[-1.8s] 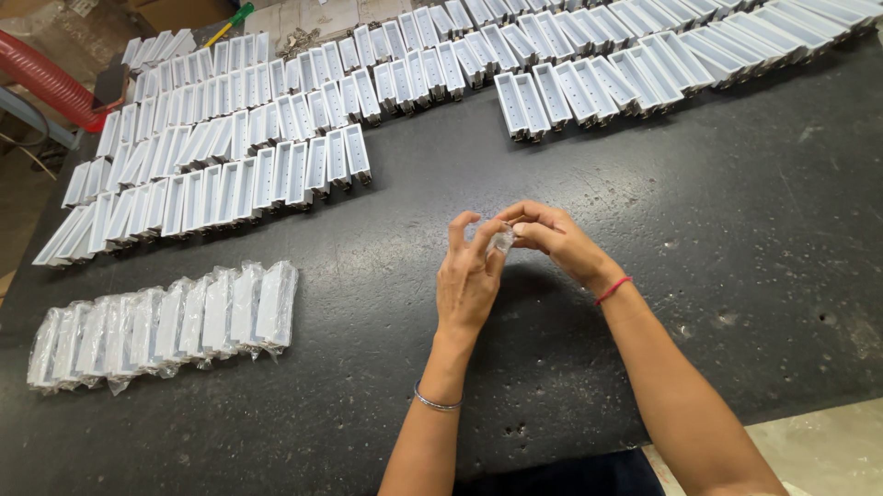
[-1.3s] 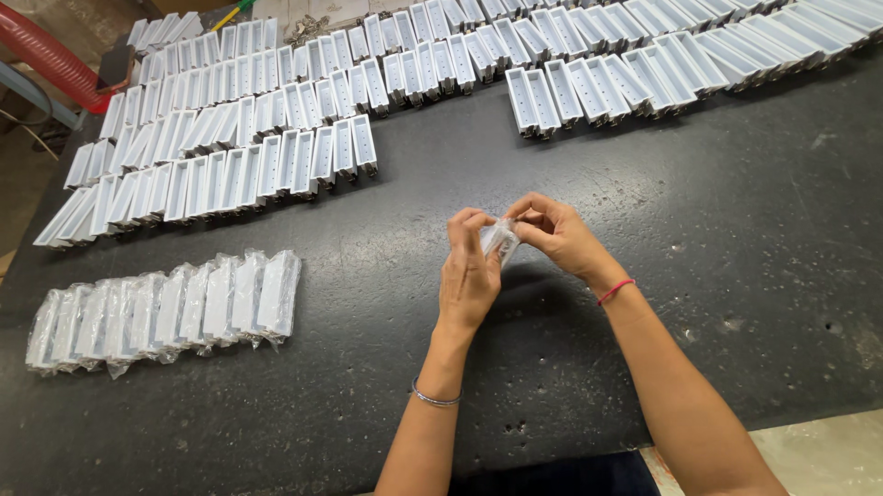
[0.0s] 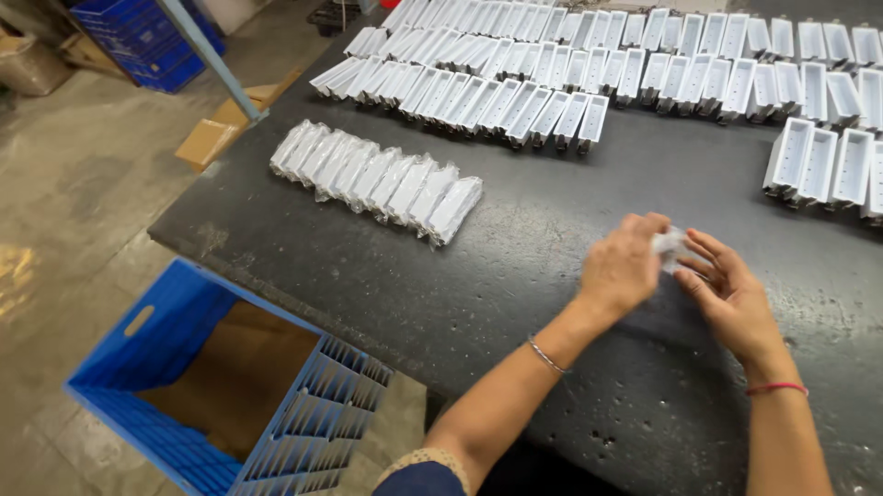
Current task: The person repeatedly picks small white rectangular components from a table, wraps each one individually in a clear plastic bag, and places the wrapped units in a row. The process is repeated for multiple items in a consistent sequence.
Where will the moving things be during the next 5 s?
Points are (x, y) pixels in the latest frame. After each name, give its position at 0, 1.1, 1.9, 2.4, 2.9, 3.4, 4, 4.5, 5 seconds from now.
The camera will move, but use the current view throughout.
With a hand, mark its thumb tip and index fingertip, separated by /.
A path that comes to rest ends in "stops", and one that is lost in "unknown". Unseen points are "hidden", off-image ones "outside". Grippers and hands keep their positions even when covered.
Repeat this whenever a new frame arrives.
white component wrapped in clear plastic: (665, 249) (325, 234) (245, 183) (288, 180) stops
clear plastic bag: hidden hidden hidden hidden hidden hidden hidden outside (649, 246)
left hand: (656, 249)/(662, 226) (342, 247)/(342, 215) (270, 185)/(269, 157) (309, 194)/(291, 163) (616, 474)/(638, 472) (680, 432)/(698, 436) (706, 383)/(719, 383) (724, 331)/(733, 305) (631, 217)/(625, 217)
right hand: (683, 274)/(689, 235) (683, 277)/(678, 268) (693, 285)/(689, 279) (661, 291)/(659, 281) (697, 269)/(697, 254) outside outside outside (689, 258)/(694, 244)

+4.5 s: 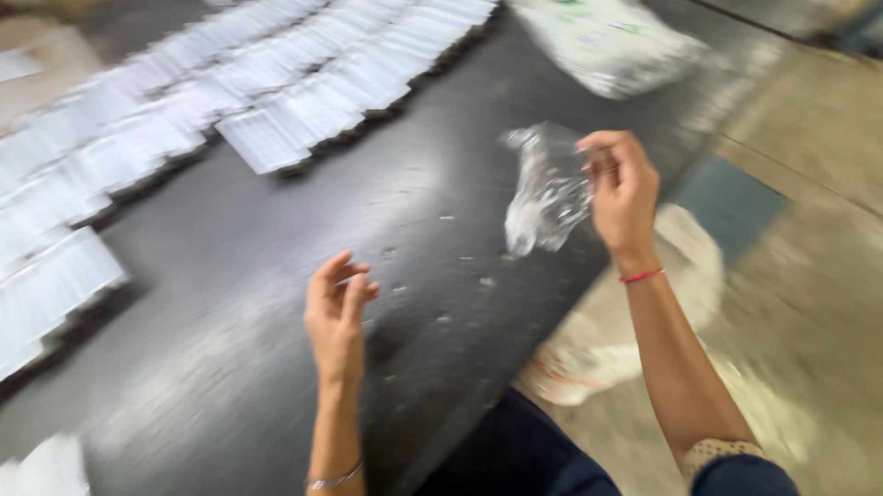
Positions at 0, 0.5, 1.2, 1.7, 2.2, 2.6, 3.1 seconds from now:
clear plastic bag: (546, 189) (268, 281) (284, 273) (269, 279) (245, 265) (266, 267) (336, 239)
left hand: (359, 278)/(347, 255) (227, 283)/(227, 284) (211, 288)/(191, 302) (280, 289)/(274, 283) (293, 282)/(289, 269) (320, 277)/(318, 262) (371, 290)/(376, 275)
right hand: (602, 147)/(588, 146) (297, 258)/(289, 246) (329, 224)/(343, 226) (317, 232)/(333, 219) (323, 270)/(316, 260) (306, 259)/(281, 251) (309, 270)/(318, 192)

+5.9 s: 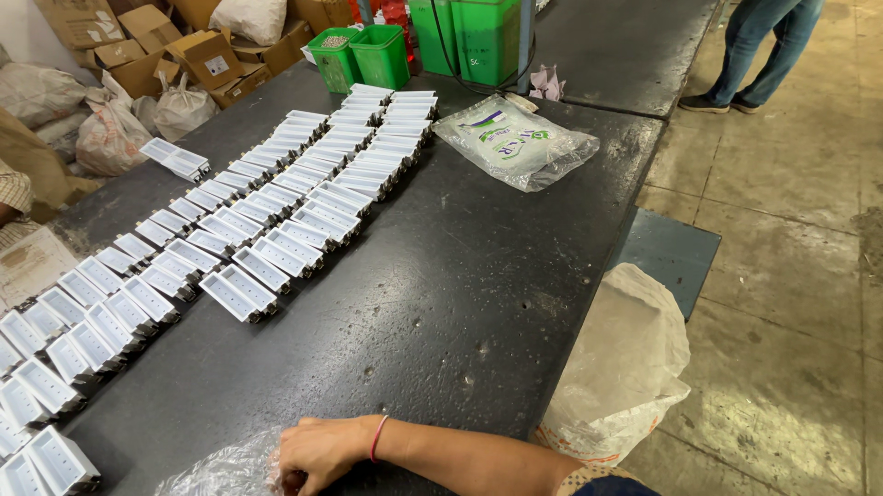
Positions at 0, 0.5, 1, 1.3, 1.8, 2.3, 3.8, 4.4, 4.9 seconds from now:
clear plastic bag: (228, 471) (220, 472) (232, 474) outside (213, 486) (217, 480) (213, 460) (265, 462) (263, 458)
white rectangular component: (229, 298) (229, 298) (229, 298) (229, 298) (229, 298) (248, 304) (307, 447) (295, 436) (263, 442)
white rectangular component: (248, 287) (248, 287) (248, 287) (248, 287) (248, 287) (261, 288) (332, 341) stops
right hand: outside/(301, 494) outside outside (294, 477)/(279, 469) (278, 333)/(265, 307) (289, 324)/(283, 302) (352, 408)/(359, 414) (344, 385)/(343, 392) (340, 386)/(330, 389)

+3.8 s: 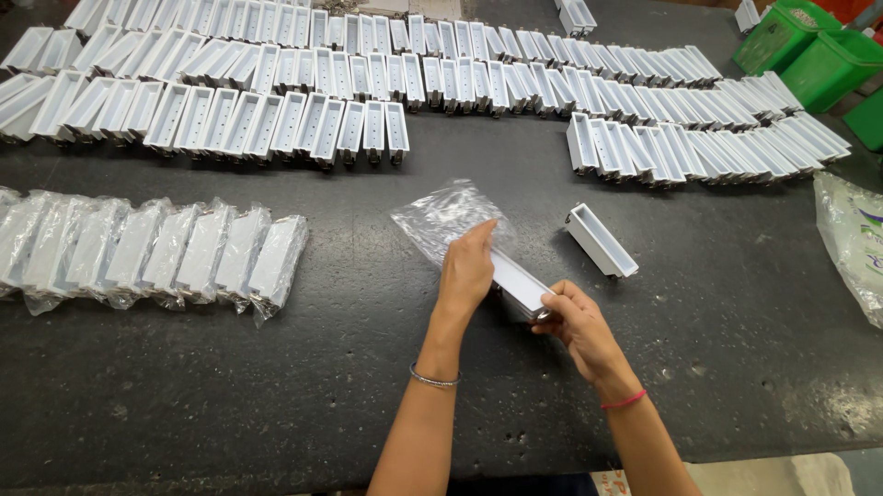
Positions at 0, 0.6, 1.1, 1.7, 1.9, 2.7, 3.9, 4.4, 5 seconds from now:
clear plastic bag: (448, 223) (469, 258) (467, 255) (465, 252) (461, 249) (445, 248) (465, 287) (447, 212) (440, 235)
white rectangular component: (516, 282) (516, 268) (492, 248) (475, 251) (471, 246) (462, 252) (471, 313) (461, 230) (485, 261)
left hand: (488, 236)/(493, 219) (554, 264)/(556, 255) (544, 264)/(553, 243) (542, 263)/(549, 243) (537, 259)/(544, 239) (454, 244)/(464, 226) (455, 280)/(447, 272) unknown
right hand: (551, 293)/(548, 302) (554, 274)/(545, 277) (544, 271)/(532, 264) (521, 284)/(515, 283) (527, 292)/(518, 272) (477, 281)/(471, 275) (500, 257)/(507, 250) (465, 253)/(457, 242) (483, 249)/(475, 254)

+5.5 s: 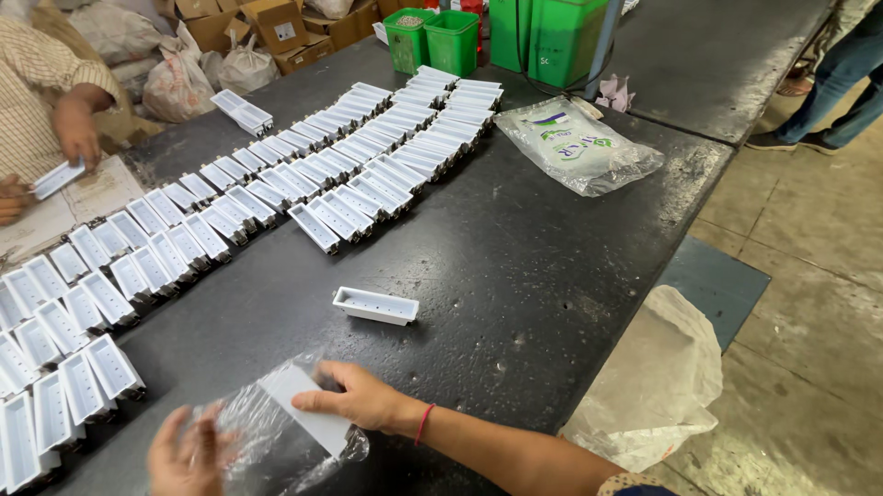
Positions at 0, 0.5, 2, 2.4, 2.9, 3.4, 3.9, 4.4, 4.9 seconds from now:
clear plastic bag: (276, 430) (272, 441) (320, 367) (316, 386) (312, 395) (329, 390) (325, 388) (324, 381) (322, 376)
white rectangular component: (309, 408) (309, 412) (332, 376) (323, 392) (321, 410) (326, 415) (322, 414) (323, 397) (321, 390)
left hand: (208, 419)/(200, 406) (200, 429)/(195, 443) (301, 378)/(282, 351) (291, 371)/(277, 363) (299, 374)/(295, 358) (328, 386)/(303, 358) (321, 384)/(296, 372) (328, 388)/(300, 367) (326, 389)/(303, 358)
right hand: (295, 401)/(304, 400) (298, 409)/(307, 408) (335, 350)/(321, 356) (330, 370)/(314, 373) (326, 388)/(322, 392) (345, 332)/(334, 331) (341, 349)/(327, 342) (335, 363)/(320, 355) (333, 356)/(325, 354)

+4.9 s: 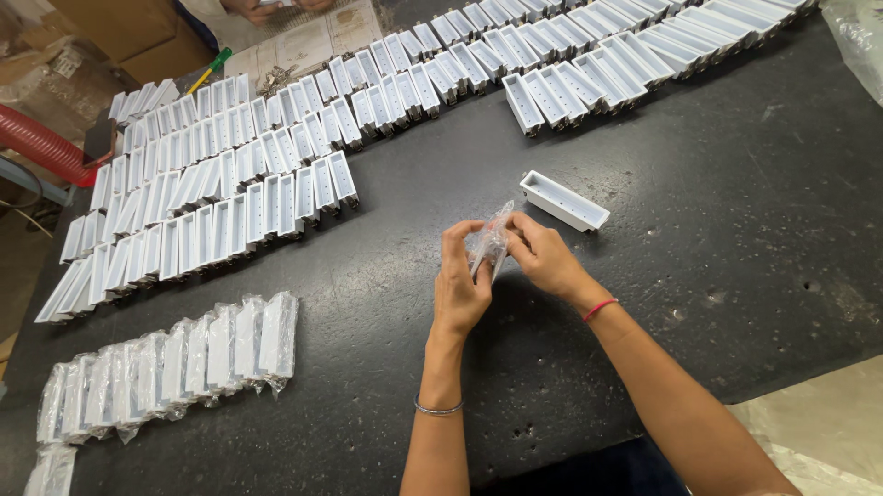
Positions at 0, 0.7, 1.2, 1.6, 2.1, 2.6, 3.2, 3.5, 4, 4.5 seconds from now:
left hand: (489, 260)/(480, 224) (484, 264)/(491, 229) (481, 261)/(491, 232) (489, 266)/(502, 242) (488, 265)/(484, 234) (486, 265)/(493, 235) (492, 261)/(489, 240) (493, 264)/(493, 241) (497, 261)/(485, 239) (502, 270)/(484, 237)
right hand: (504, 234)/(496, 230) (501, 232)/(490, 232) (504, 232)/(487, 233) (511, 229)/(491, 234) (504, 249)/(488, 237) (499, 240)/(493, 234) (508, 259)/(495, 240) (501, 260)/(500, 240) (503, 265)/(497, 245) (513, 240)/(503, 243)

